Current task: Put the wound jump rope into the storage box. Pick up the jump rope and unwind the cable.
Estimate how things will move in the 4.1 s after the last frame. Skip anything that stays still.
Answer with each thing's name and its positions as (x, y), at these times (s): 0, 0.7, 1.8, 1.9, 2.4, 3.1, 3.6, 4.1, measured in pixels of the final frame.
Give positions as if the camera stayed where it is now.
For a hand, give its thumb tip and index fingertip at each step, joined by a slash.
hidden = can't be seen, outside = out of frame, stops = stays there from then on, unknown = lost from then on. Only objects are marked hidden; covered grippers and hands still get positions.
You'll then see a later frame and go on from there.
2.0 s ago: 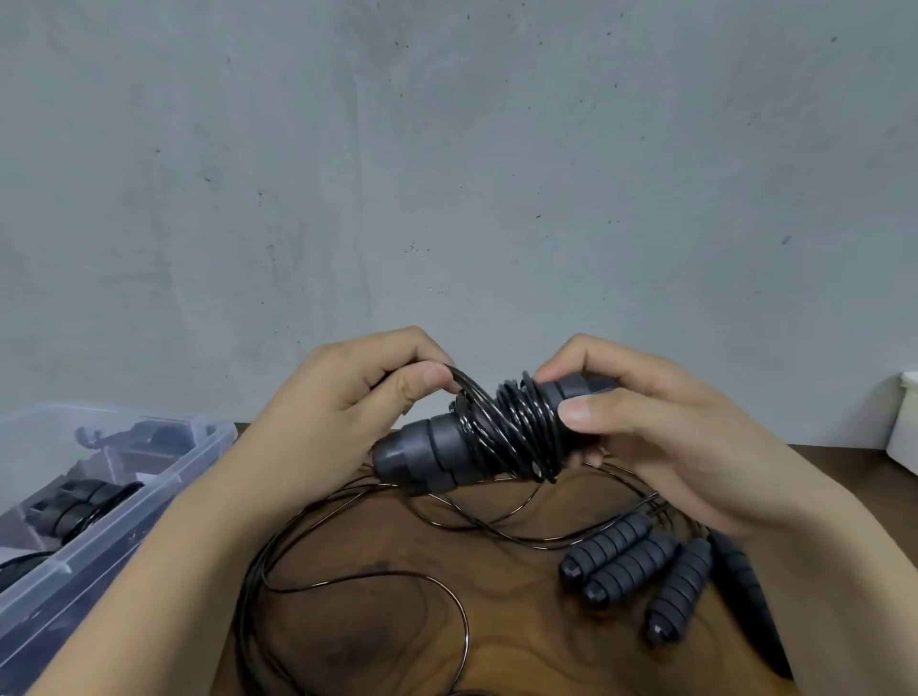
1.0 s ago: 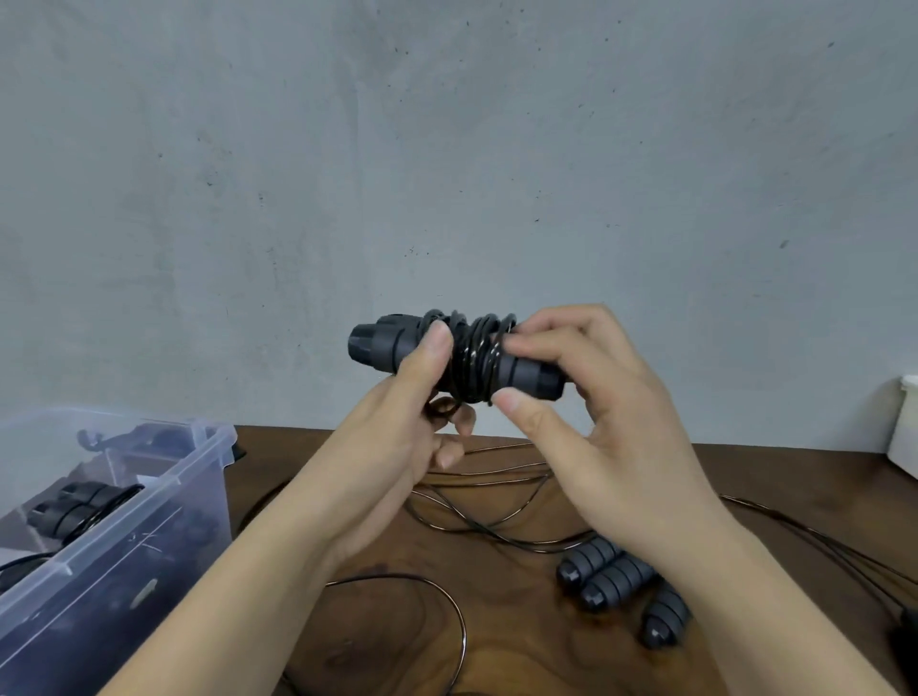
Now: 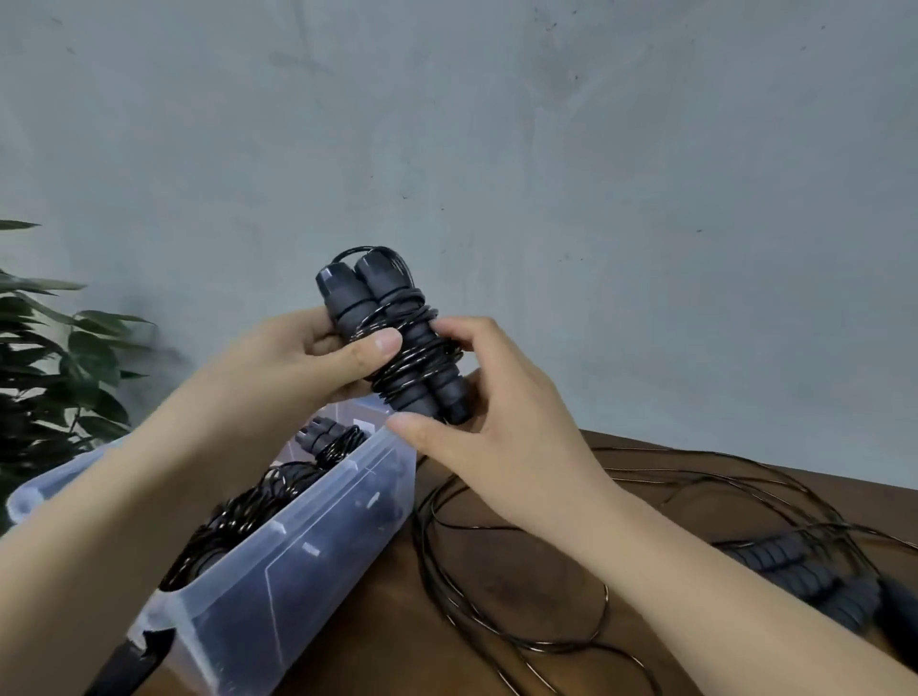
black jump rope with foam handles: (397, 339) (346, 410) (357, 422) (354, 420) (360, 414) (350, 407) stops
black jump rope with foam handles: (767, 554) (767, 554) (767, 554) (767, 554) (767, 554) (767, 554) (767, 554) (788, 558)
left hand: (391, 344)/(403, 332) (341, 411)/(339, 418) (347, 442)/(355, 404) (352, 446)/(364, 410) (351, 423)/(364, 367) (611, 490)/(604, 447) (745, 591)/(745, 566) (737, 562)/(724, 540)
right hand: (393, 415)/(429, 321) (353, 439)/(360, 392) (366, 433)/(381, 403) (366, 432)/(379, 403) (391, 385)/(385, 371) (683, 484)/(670, 481) (885, 545)/(855, 529) (775, 579)/(770, 561)

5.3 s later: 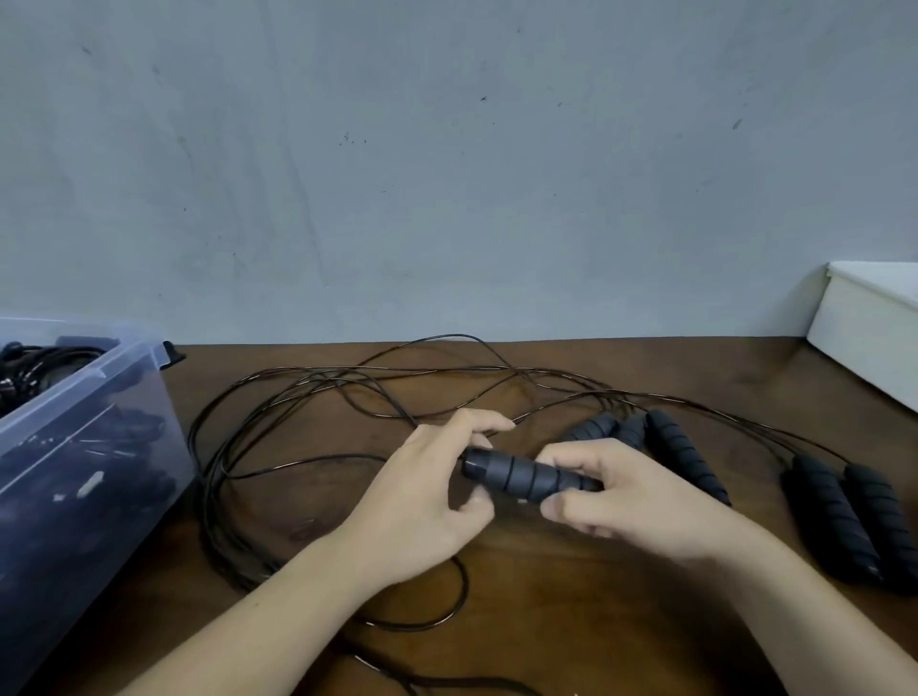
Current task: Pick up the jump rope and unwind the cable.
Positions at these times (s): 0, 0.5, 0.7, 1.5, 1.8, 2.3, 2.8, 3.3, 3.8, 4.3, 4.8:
black jump rope with foam handles: (528, 478) (653, 386) (545, 475) (632, 425) (566, 468) (550, 481) (632, 427) (559, 472) (558, 476) (632, 427) (567, 464)
left hand: (481, 494)/(513, 435) (411, 427)/(416, 463) (446, 449)/(444, 480) (435, 442)/(424, 464) (469, 467)/(456, 488) (474, 478)/(463, 500) (455, 454)/(441, 479) (485, 475)/(462, 492) (491, 495)/(476, 513) (445, 454)/(427, 474) (477, 480)/(455, 491)
right hand: (540, 509)/(546, 509) (629, 376)/(617, 391) (505, 495)/(502, 489) (578, 402)/(563, 411) (510, 462)/(514, 484) (495, 474)/(490, 486) (575, 409)/(575, 428) (502, 465)/(505, 486) (502, 468)/(508, 496) (577, 397)/(572, 416) (511, 460)/(507, 464)

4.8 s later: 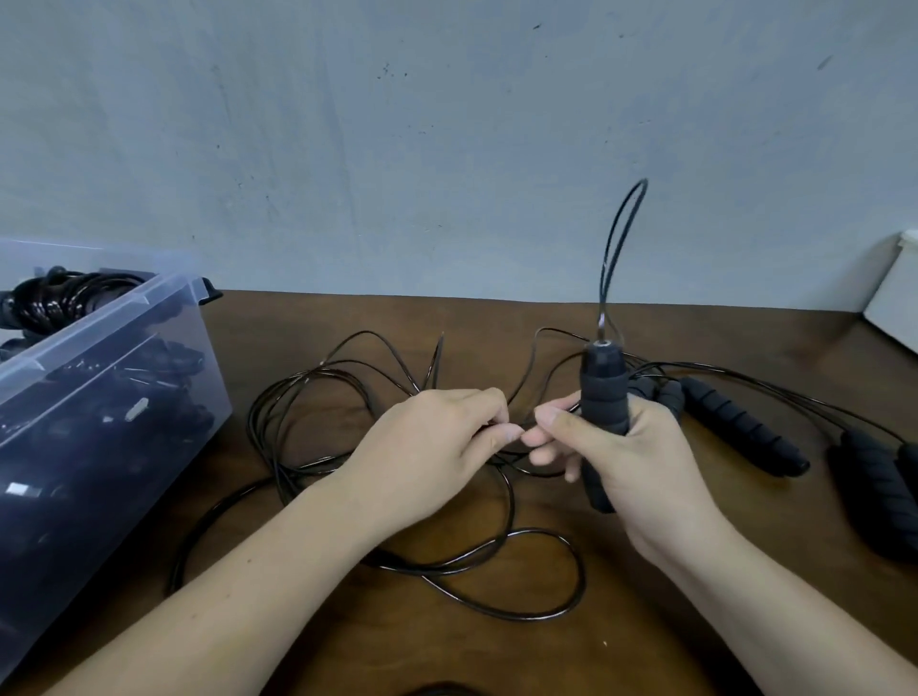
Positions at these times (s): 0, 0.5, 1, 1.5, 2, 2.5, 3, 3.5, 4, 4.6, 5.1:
black jump rope with foam handles: (604, 423) (622, 413) (658, 396) (592, 430) (672, 391) (601, 425) (709, 373) (594, 428) (594, 426) (664, 393) (592, 431)
left hand: (515, 430)/(491, 440) (505, 413)/(484, 428) (498, 404)/(477, 412) (516, 432)/(497, 440) (467, 391)/(455, 408) (511, 424)/(499, 427) (447, 383)/(445, 387) (495, 406)/(484, 412) (533, 442)/(518, 461) (459, 387)/(422, 410) (508, 424)/(470, 437)
right hand: (551, 412)/(546, 417) (573, 389)/(559, 387) (602, 376)/(594, 384) (541, 418)/(534, 424) (620, 359)/(612, 366) (552, 410)/(544, 416) (656, 344)/(642, 348) (547, 403)/(535, 399) (541, 411)/(547, 427) (614, 359)/(606, 365) (541, 415)/(536, 425)

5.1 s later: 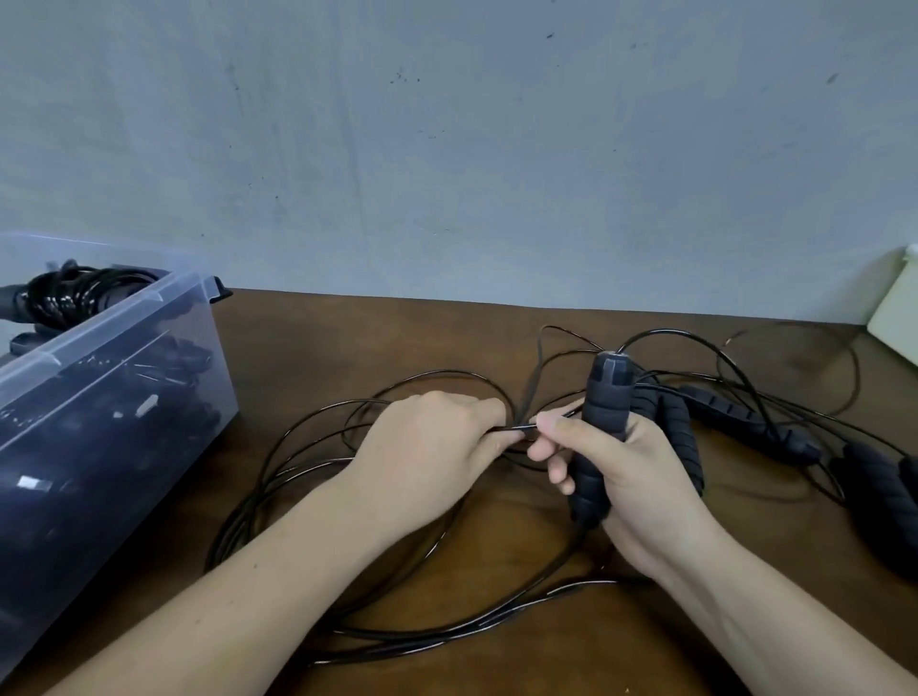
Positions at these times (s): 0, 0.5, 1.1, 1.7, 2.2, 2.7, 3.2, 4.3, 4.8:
black jump rope with foam handles: (600, 438) (675, 402) (649, 410) (622, 441) (595, 447) (599, 440) (689, 405) (686, 405) (615, 435)
left hand: (515, 429)/(477, 441) (464, 381)/(441, 403) (497, 404)/(461, 421) (451, 349)/(430, 406) (517, 412)/(480, 429) (529, 436)/(503, 448) (468, 376)/(451, 398) (492, 395)/(463, 419) (531, 442)/(505, 454)
right hand: (549, 421)/(543, 431) (627, 366)/(613, 370) (593, 384)/(592, 393) (582, 394)/(562, 415) (549, 409)/(525, 421) (547, 422)/(551, 440) (646, 367)/(641, 377) (645, 358)/(621, 367) (563, 412)/(563, 426)

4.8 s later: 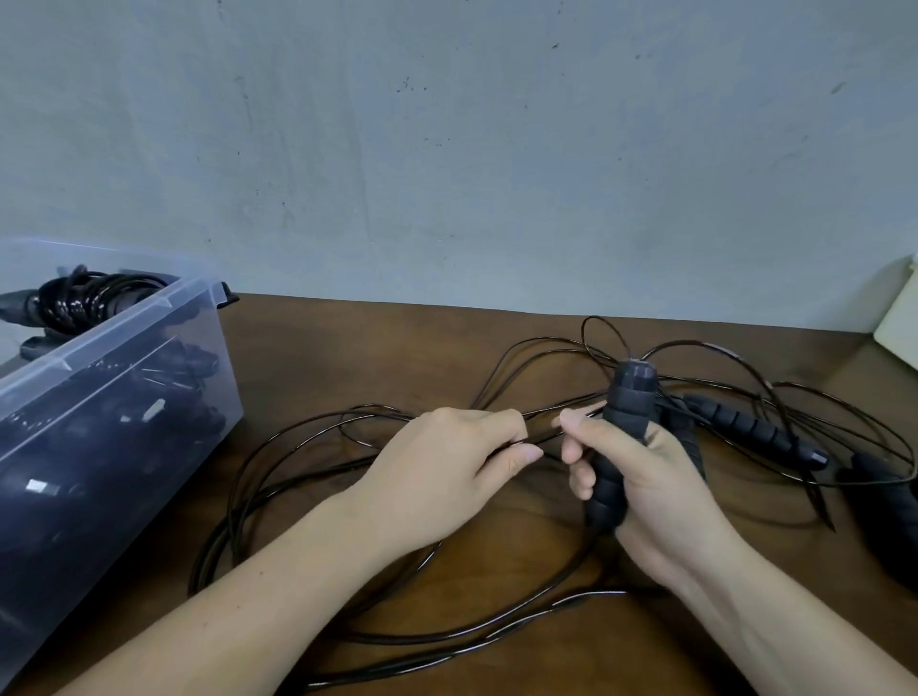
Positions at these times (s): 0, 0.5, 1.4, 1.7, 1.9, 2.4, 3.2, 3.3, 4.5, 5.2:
black jump rope with foam handles: (620, 443) (621, 442) (679, 419) (631, 441) (604, 452) (699, 409) (682, 419) (677, 420) (677, 413) (653, 426)
left hand: (535, 449)/(509, 461) (536, 449)/(505, 463) (506, 419)/(489, 433) (521, 428)/(500, 439) (535, 450)/(512, 459) (486, 400)/(466, 414) (509, 410)/(502, 427) (504, 405)/(496, 423) (522, 409)/(523, 415) (500, 400)/(502, 412)
right hand: (567, 420)/(568, 434) (577, 411)/(555, 413) (631, 379)/(625, 381) (584, 406)/(567, 406) (551, 430)/(546, 439) (654, 366)/(647, 374) (630, 379)/(636, 394) (631, 377)/(622, 388) (624, 386)/(625, 390) (603, 394)/(597, 399)

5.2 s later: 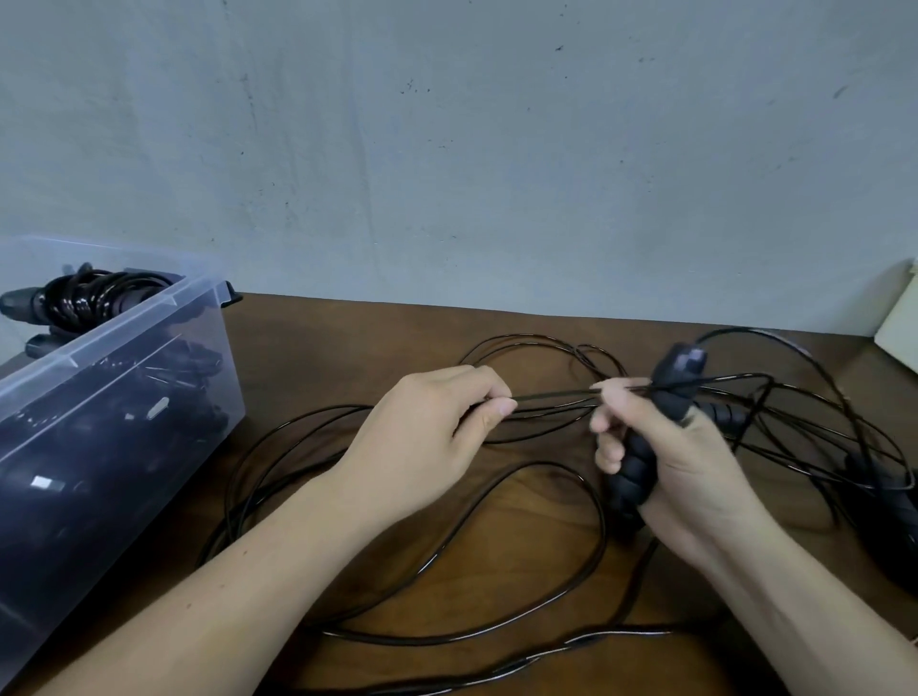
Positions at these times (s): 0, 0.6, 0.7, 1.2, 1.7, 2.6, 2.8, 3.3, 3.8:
black jump rope with foam handles: (654, 426) (641, 432) (661, 420) (720, 399) (610, 448) (661, 423) (621, 442) (630, 442) (659, 430)
left hand: (502, 400)/(504, 412) (538, 430)/(528, 443) (531, 420)/(521, 436) (485, 382)/(467, 405) (535, 429)/(522, 449) (504, 379)/(497, 417) (521, 387)/(519, 425) (559, 455)/(545, 470) (534, 449)/(548, 411)
right hand: (604, 395)/(599, 399) (589, 405)/(598, 422) (608, 394)/(618, 415) (670, 354)/(688, 373) (559, 429)/(542, 422) (616, 377)/(593, 380) (556, 421)/(547, 402) (568, 414)/(579, 435) (617, 395)/(612, 413)

